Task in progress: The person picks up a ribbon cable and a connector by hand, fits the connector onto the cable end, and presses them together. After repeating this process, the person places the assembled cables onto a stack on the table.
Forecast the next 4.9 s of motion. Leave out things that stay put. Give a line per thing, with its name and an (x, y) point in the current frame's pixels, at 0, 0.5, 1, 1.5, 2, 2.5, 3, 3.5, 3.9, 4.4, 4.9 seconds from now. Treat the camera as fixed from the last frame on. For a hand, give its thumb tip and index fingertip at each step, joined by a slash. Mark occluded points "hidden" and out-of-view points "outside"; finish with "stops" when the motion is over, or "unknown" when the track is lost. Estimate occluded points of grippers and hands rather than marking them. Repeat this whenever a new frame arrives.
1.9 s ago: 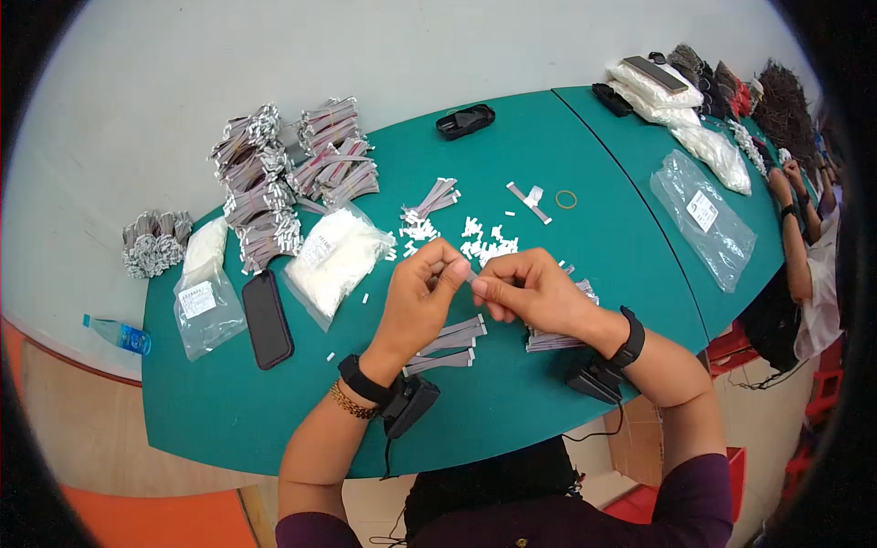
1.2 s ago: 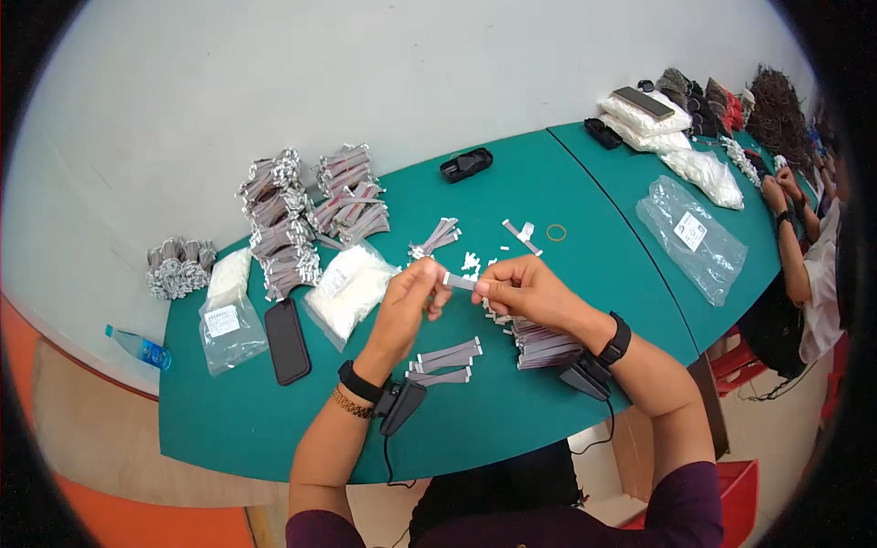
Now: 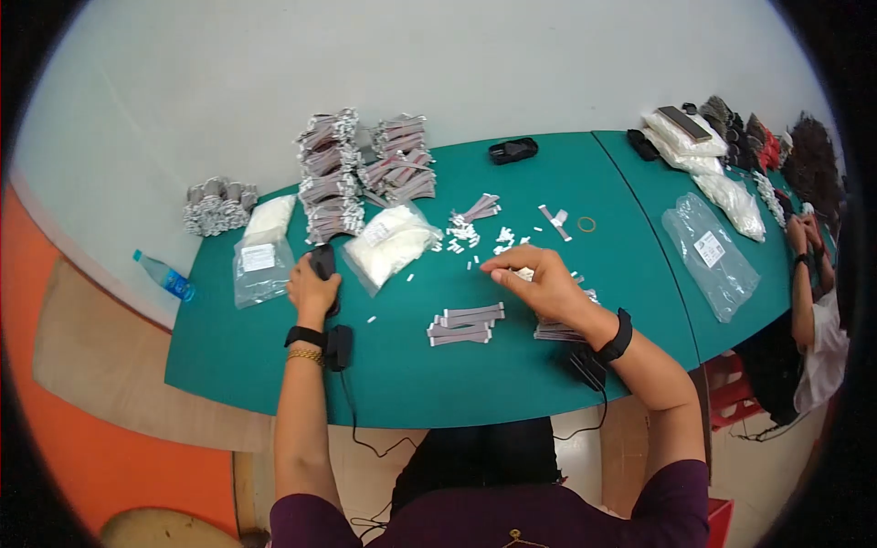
grey ribbon cable: hidden hidden hidden hidden (540, 259) (554, 284) (545, 275) (477, 251) (463, 251) (470, 258) (470, 259)
left hand: (336, 278)/(307, 255) (335, 274)/(305, 250) (437, 261)/(436, 245) (486, 275)/(484, 258) (476, 263)/(471, 249) (472, 264)/(471, 255) (500, 265)/(497, 259) (472, 254)/(472, 251) (460, 253)/(462, 253) stops
right hand: (496, 277)/(489, 269) (553, 280)/(551, 278) (566, 289)/(563, 285) (558, 279)/(557, 276) (552, 258)/(554, 261) (567, 282)/(568, 281) (553, 266)/(552, 274) (488, 247)/(485, 250) (472, 257)/(465, 261) (475, 261)/(469, 267) (476, 263)/(469, 267)

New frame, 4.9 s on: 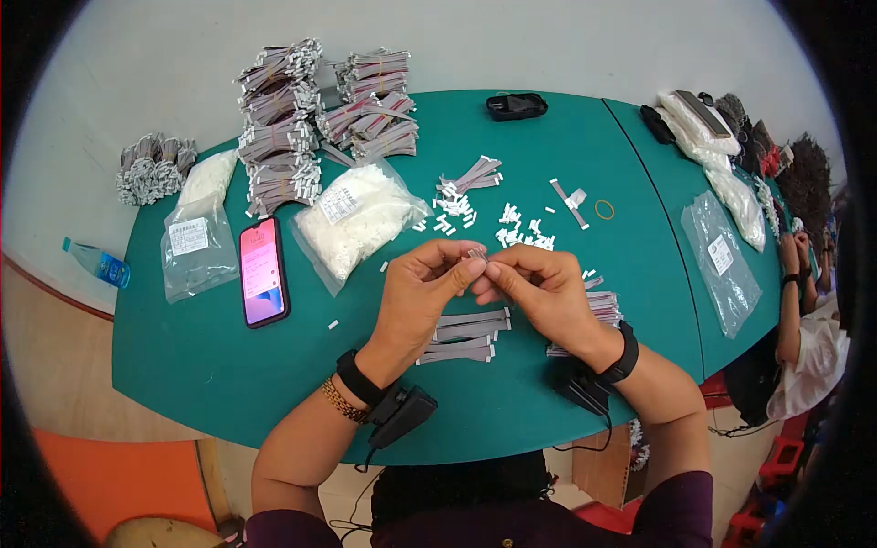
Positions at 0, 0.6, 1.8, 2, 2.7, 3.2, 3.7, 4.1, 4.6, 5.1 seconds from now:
grey ribbon cable: (484, 262) (497, 287) (498, 297) (486, 264) (497, 296) (491, 261) (491, 263) (492, 263) (503, 295) (503, 296)

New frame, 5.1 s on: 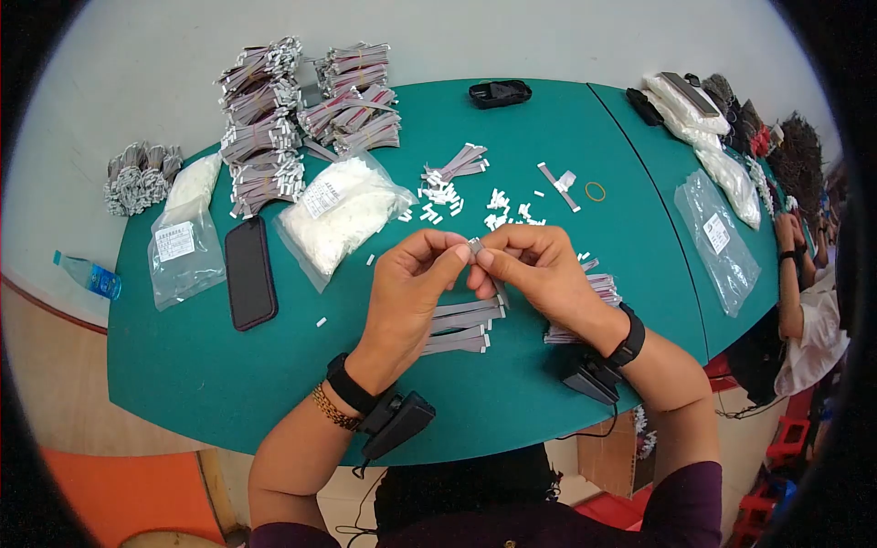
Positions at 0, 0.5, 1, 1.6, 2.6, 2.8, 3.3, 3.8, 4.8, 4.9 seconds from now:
grey ribbon cable: (493, 279) (495, 279) (495, 280) (492, 287) (485, 277) (481, 246) (486, 275) (478, 245) (494, 237) (493, 243)
right hand: (483, 255)/(472, 263) (486, 252)/(473, 258) (486, 254)/(473, 260) (483, 262)/(472, 269) (479, 262)/(471, 272) (485, 255)/(475, 266) (481, 260)/(474, 273) (488, 251)/(481, 265) (504, 241)/(495, 256) (503, 246)/(495, 261)

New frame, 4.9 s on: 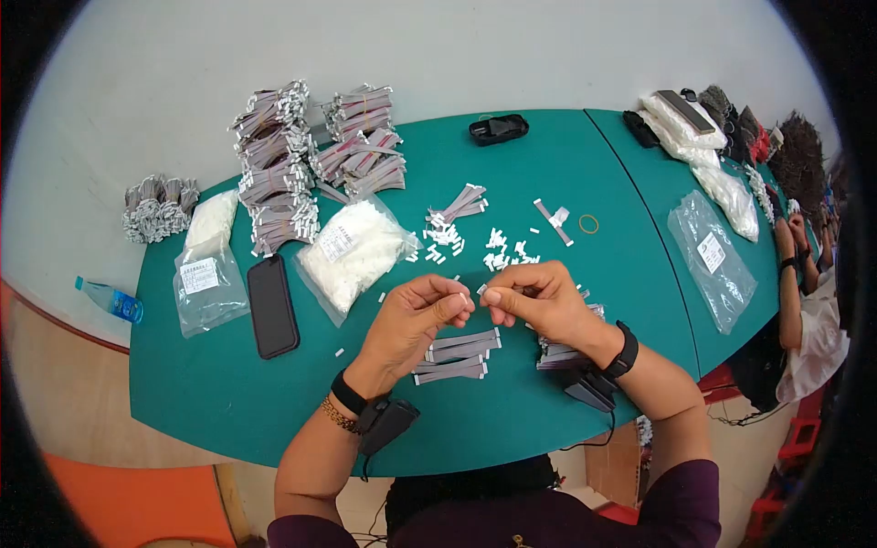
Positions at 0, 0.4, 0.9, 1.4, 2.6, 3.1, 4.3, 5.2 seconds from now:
grey ribbon cable: (484, 292) (477, 304) stops
small white connector: (465, 296) (466, 303) (473, 305) stops
right hand: (492, 295)/(486, 307) (486, 310)/(481, 317) (484, 314)/(483, 324) (485, 315)/(483, 325) (485, 312)/(486, 325) stops

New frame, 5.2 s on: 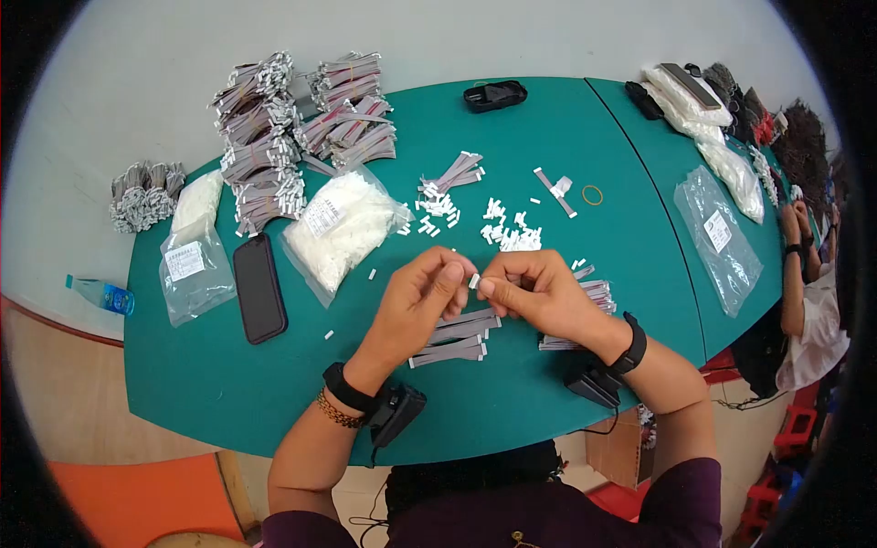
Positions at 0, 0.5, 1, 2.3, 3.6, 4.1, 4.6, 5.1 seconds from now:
grey ribbon cable: (480, 284) (476, 294) (474, 291) (491, 283) (486, 289) (485, 296) stops
small white connector: (474, 281) (472, 294) (470, 289) (499, 327) hidden hidden hidden hidden
left hand: (459, 266)/(472, 277) (470, 283)/(462, 305) (465, 275)/(459, 299) (463, 270)/(467, 258) (468, 277)/(471, 273) stops
right hand: (486, 285)/(491, 303) (483, 295)/(494, 313) (481, 287)/(489, 308) (494, 270)/(487, 280) (486, 281)/(476, 283) (482, 286)/(475, 291) (482, 286)/(477, 295) (481, 291)/(478, 299)

